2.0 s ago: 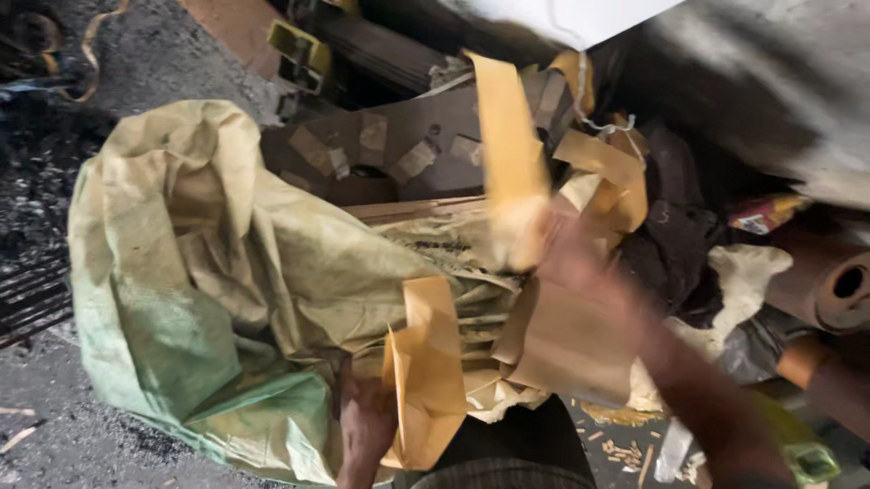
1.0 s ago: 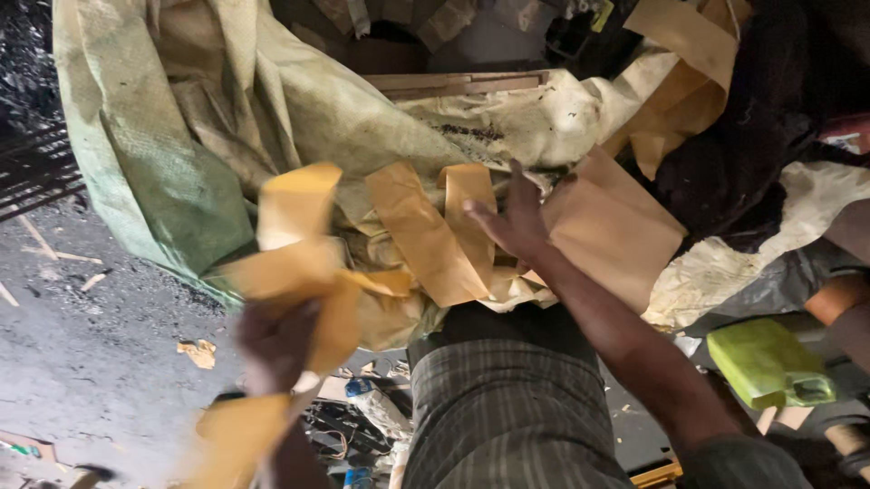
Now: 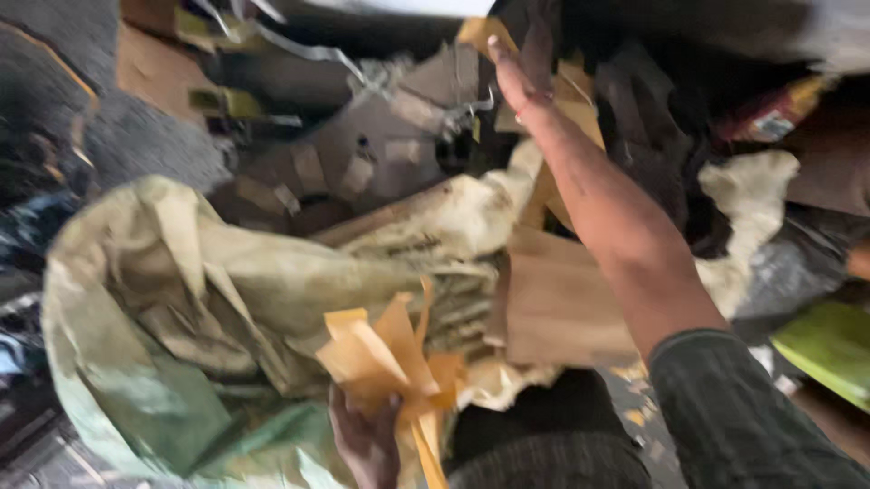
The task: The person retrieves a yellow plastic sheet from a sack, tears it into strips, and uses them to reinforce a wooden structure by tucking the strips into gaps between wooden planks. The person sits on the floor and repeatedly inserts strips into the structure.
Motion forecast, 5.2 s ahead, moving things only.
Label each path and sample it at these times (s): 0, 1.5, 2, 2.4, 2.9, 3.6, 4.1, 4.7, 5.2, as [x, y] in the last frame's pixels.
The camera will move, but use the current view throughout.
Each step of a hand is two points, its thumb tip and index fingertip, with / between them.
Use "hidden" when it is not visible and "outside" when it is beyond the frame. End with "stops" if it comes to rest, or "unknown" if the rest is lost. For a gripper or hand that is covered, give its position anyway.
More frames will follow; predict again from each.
bunch of yellow sheet scraps: [387, 364] [356, 366] [335, 401] [349, 449] outside outside outside outside outside
left hand: [392, 398]/[346, 377] [327, 402]/[324, 390] [314, 439]/[316, 431] [309, 484]/[307, 473] outside outside outside outside outside
right hand: [482, 28]/outside [521, 136]/[549, 108] [474, 293]/[486, 262] [550, 145]/[554, 143] [545, 278]/[546, 254] [607, 329]/[587, 326] [692, 339]/[694, 327] [551, 439]/[549, 429] outside

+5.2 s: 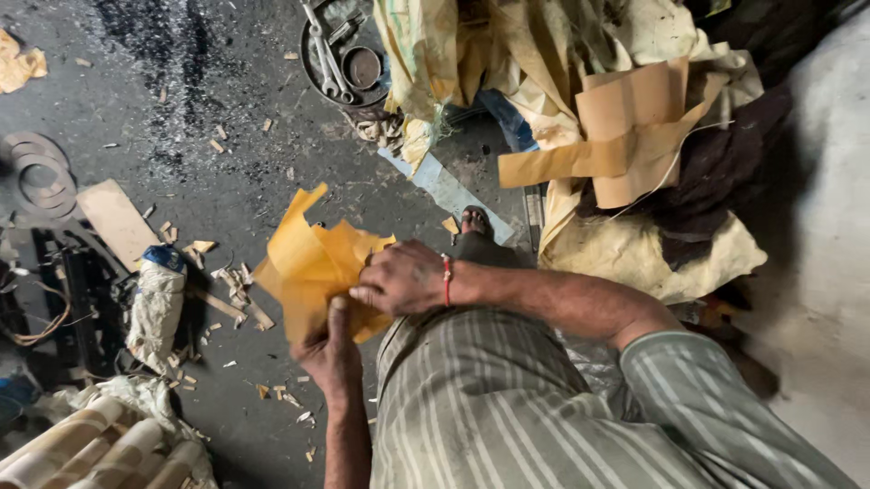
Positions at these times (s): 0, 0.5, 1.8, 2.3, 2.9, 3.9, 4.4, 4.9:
bunch of yellow sheet scraps: [319, 269] [327, 352] [339, 347] [334, 309] [263, 280] outside outside outside
large beige and green woven sack: [483, 54] [483, 54] hidden outside [295, 22] hidden hidden hidden
left hand: [333, 307]/[332, 299] [320, 375]/[313, 366] [351, 364]/[353, 366] [348, 327]/[341, 321] [262, 292]/[250, 290] outside outside outside
right hand: [360, 298]/[381, 290] [518, 118]/[538, 35] unknown

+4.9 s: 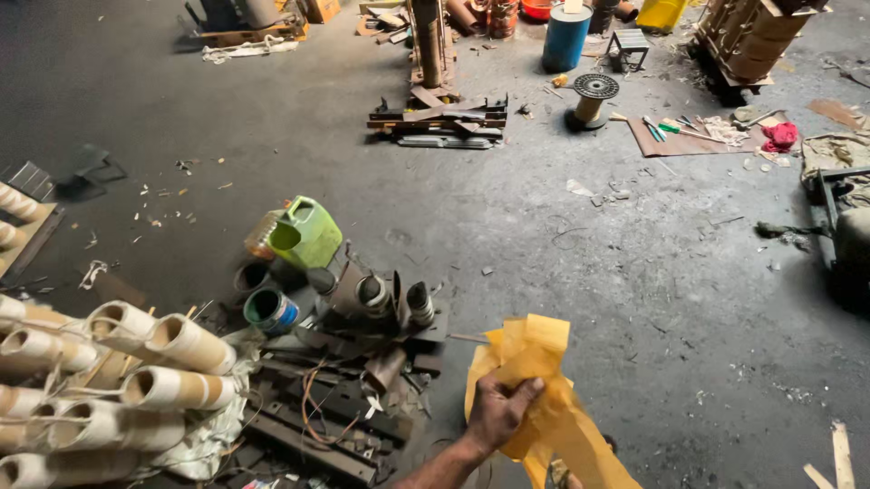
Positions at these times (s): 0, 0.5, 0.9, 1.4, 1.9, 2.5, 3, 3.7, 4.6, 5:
bunch of yellow sheet scraps: [533, 387] [628, 228] [644, 137] [658, 63] outside outside outside [731, 81] [696, 109] [711, 73]
small gray metal stool: [628, 49] [628, 49] [628, 49] [628, 49] [628, 49] [628, 49] [628, 49] [644, 66] [592, 79] [620, 71]
left hand: [538, 383]/[543, 379] [617, 211]/[613, 214] [639, 110]/[632, 114] [664, 35]/[660, 37] outside outside outside/[779, 1] [680, 40]/[677, 43] [600, 83]/[596, 85] [626, 106]/[625, 109]
right hand: [508, 368]/[498, 372] [731, 331]/[720, 342] [729, 276]/[719, 289] [743, 212]/[711, 228] [741, 30]/[751, 22] outside [770, 21]/[769, 27] [678, 121]/[684, 125] [655, 150]/[659, 152] [677, 134]/[677, 135]

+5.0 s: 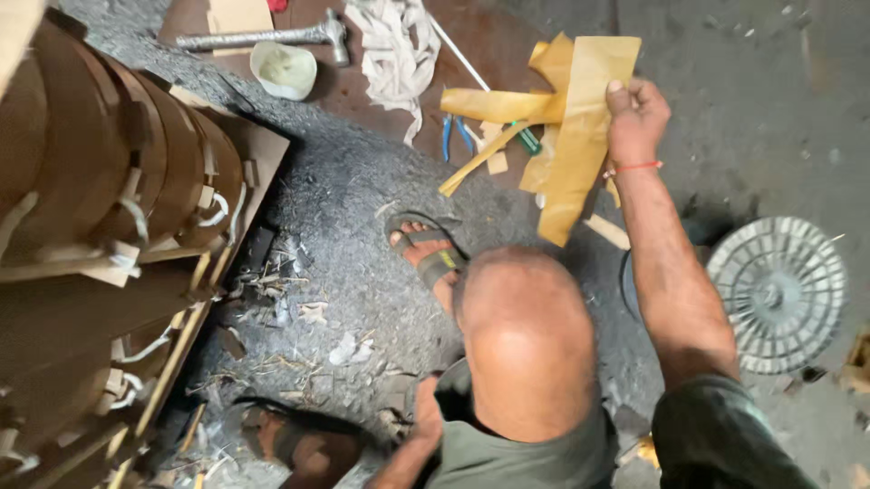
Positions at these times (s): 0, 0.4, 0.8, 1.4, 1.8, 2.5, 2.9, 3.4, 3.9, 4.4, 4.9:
long yellow strip: [585, 133] [482, 142] [335, 383] [330, 328] [346, 278] [415, 198] [497, 110] [473, 366] [450, 385] [456, 371] [455, 370]
short yellow sheet piece: hidden hidden hidden hidden hidden [370, 335] [346, 297] [315, 251] stops
small gray metal stool: outside [414, 465] stops
left hand: [450, 382]/[449, 379] [436, 346]/[309, 264] [344, 432]/[350, 407] [321, 378]/[329, 371] [324, 334]/[332, 334] [342, 279]/[354, 287] [343, 230]/[285, 230] [396, 431]/[388, 404] [329, 442]/[341, 418] [334, 427]/[349, 420] [337, 421]/[351, 411]
right hand: [615, 83]/[610, 87] [556, 134]/[502, 74] [354, 299]/[318, 234] [338, 240]/[342, 239] [360, 186]/[374, 184] [448, 167]/[448, 175] [547, 87]/[553, 88] [584, 281]/[579, 265] [565, 327]/[550, 317] [577, 312]/[566, 320] [584, 323]/[560, 315]

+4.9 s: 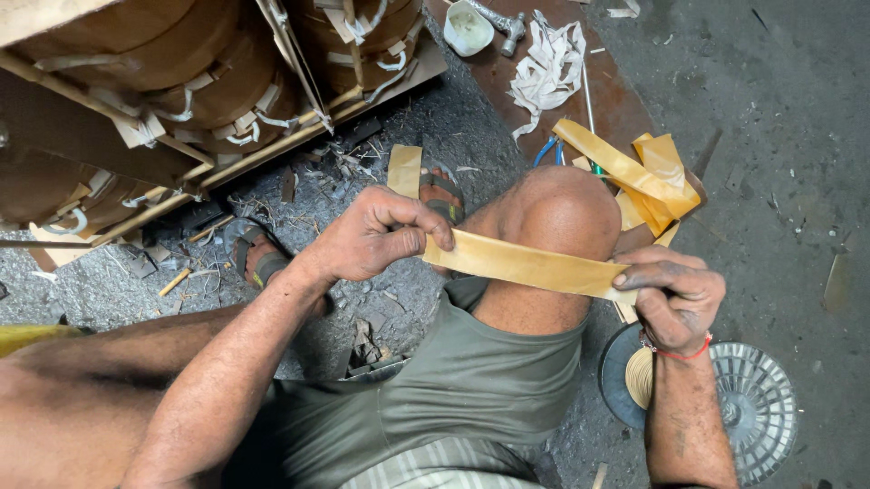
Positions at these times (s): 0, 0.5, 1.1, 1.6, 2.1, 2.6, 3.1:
long yellow strip: [530, 266] [531, 258] [547, 249] [502, 212] [470, 186] [446, 166] [416, 199]
left hand: [425, 246]/[444, 243] [470, 241]/[422, 248] [504, 237]/[498, 178] [544, 151]/[543, 122] [443, 154]/[436, 123] [429, 175]/[428, 174] [373, 221]/[381, 217]
right hand: [640, 292]/[624, 278] [611, 258]/[638, 280] [616, 229]/[643, 219] unknown

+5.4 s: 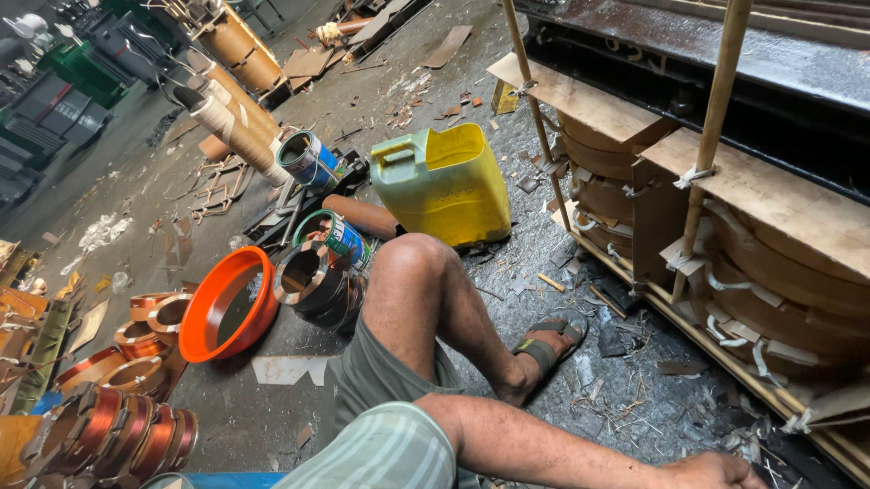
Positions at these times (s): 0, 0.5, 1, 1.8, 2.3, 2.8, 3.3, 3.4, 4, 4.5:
left hand: outside outside outside outside outside outside outside outside [809, 478]/[828, 470] [783, 476]/[790, 479]

